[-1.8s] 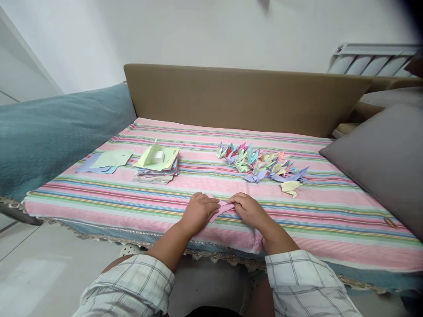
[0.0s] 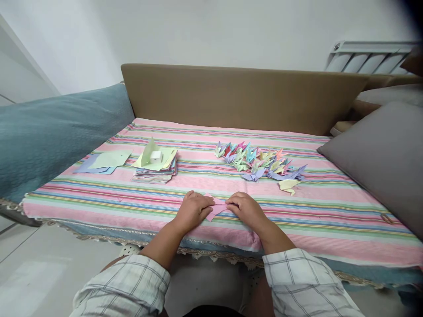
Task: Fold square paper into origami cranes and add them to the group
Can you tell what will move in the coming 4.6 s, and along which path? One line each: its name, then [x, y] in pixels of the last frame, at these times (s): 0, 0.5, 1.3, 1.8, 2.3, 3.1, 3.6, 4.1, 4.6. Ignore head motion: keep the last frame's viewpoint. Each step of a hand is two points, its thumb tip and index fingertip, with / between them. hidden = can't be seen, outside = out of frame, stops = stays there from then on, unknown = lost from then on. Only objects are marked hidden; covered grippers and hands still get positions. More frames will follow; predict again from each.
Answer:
pink origami paper: [217, 208] [212, 209] [208, 209] stops
left hand: [212, 209]/[216, 205] [208, 208]/[209, 203] [201, 202]/[201, 203] [198, 202]/[202, 202] [197, 204]/[203, 205] [195, 203]/[202, 202] [192, 204]/[201, 204] [196, 211]/[203, 201] [201, 232]/[205, 208]
right hand: [227, 205]/[224, 203] [224, 207]/[212, 204] [216, 208]/[207, 201] [215, 209]/[206, 204] stops

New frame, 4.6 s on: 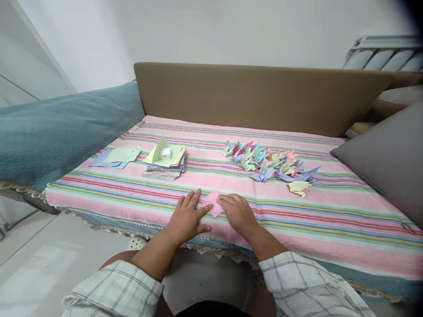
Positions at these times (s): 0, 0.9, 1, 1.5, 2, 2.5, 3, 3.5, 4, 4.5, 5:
pink origami paper: [213, 204] [218, 201] [220, 202] stops
left hand: [207, 229]/[213, 206] [220, 220]/[223, 204] [220, 222]/[223, 205] [222, 227]/[226, 208] stops
right hand: [225, 207]/[216, 201] [226, 204]/[219, 200] [229, 203]/[224, 199] [236, 205]/[233, 204] [235, 209]/[237, 207] [236, 204]/[238, 210] [229, 210]/[232, 205] [227, 206]/[231, 209] [235, 204]/[234, 209] [233, 199]/[235, 208] [233, 201]/[239, 209]

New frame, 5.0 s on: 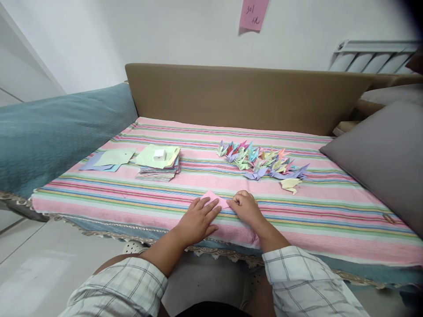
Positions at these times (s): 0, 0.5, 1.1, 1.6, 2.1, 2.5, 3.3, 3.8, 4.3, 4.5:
pink origami paper: [218, 201] [220, 201] [221, 202] [217, 200] [220, 202] [220, 202] [213, 199] [210, 203] [208, 204] [217, 202]
left hand: [217, 227]/[222, 208] [218, 228]/[222, 208] [217, 228]/[222, 209] [217, 227]/[222, 208] [217, 228]/[222, 208] [217, 227]/[222, 207] [218, 228]/[223, 204] [204, 228]/[212, 208] [193, 207]/[194, 198] [220, 227]/[219, 196]
right hand: [228, 200]/[234, 208] [230, 199]/[235, 207] [235, 196]/[235, 199] [227, 210]/[220, 197] [231, 218]/[231, 196] [225, 224]/[224, 202] [213, 231]/[214, 201] [214, 233]/[214, 205] [214, 233]/[211, 209] [214, 233]/[211, 209]

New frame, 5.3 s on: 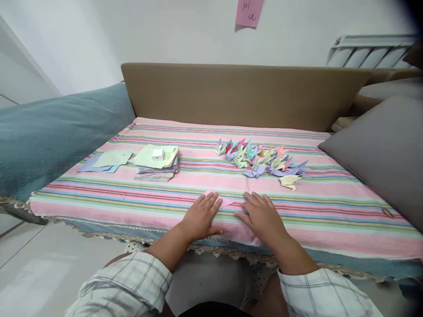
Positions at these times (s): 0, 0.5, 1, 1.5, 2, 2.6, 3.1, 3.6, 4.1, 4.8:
pink origami paper: [221, 202] [218, 200] [221, 201] [212, 201] [210, 202] [212, 200] [210, 201] [209, 201] [210, 201] [214, 201]
left hand: [223, 233]/[222, 200] [221, 230]/[220, 203] [219, 232]/[219, 207] [204, 231]/[208, 203] [201, 208]/[208, 203] [206, 194]/[205, 196] [200, 196]/[203, 194] [199, 198]/[201, 196] [203, 201]/[205, 196] [205, 201]/[210, 202]
right hand: [233, 215]/[236, 201] [221, 232]/[218, 207] [228, 214]/[231, 202] [219, 228]/[217, 202] [216, 217]/[215, 201] [221, 198]/[220, 191] [219, 202]/[216, 199] [219, 202]/[215, 200] [219, 204]/[216, 196] [219, 206]/[216, 196]

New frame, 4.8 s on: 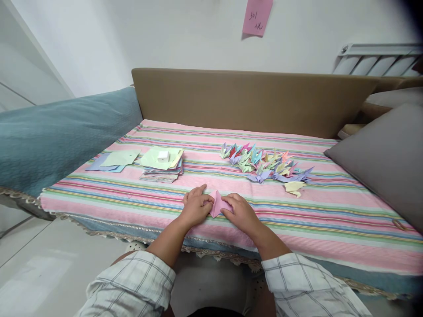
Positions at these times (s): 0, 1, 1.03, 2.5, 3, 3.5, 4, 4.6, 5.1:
left hand: [209, 204]/[214, 205] [219, 221]/[218, 210] [219, 220]/[218, 211] [221, 214]/[223, 200] [222, 214]/[224, 204] [223, 213]/[222, 202] [221, 209]/[219, 205] [220, 207]/[221, 186] [222, 206]/[225, 191]
right hand: [222, 209]/[220, 200] [223, 209]/[220, 198] [223, 209]/[220, 198] [224, 208]/[220, 202] [235, 198]/[227, 195] [231, 200]/[228, 196] [228, 198]/[225, 199] [227, 204]/[222, 202] [226, 205]/[224, 204]

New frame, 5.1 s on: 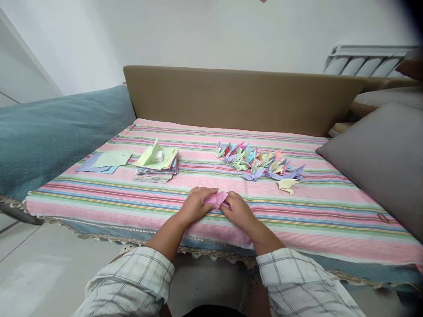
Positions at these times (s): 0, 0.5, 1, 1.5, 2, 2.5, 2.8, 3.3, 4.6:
pink origami paper: [217, 200] [223, 202] [221, 203] [218, 203] [214, 202] [213, 203] stops
left hand: [217, 206]/[219, 190] [218, 206]/[221, 205] [217, 206]/[222, 204] [213, 205]/[218, 200] [209, 204]/[207, 208] [208, 204]/[202, 206] [208, 205]/[202, 206] [205, 204]/[199, 198] [205, 198]/[209, 198]
right hand: [221, 205]/[219, 204] [229, 209]/[223, 200] [224, 206]/[222, 208] [223, 204]/[225, 210] [220, 204]/[218, 207] [219, 204]/[221, 209] [218, 203]/[221, 210] [219, 205]/[222, 209] [217, 207]/[213, 201]

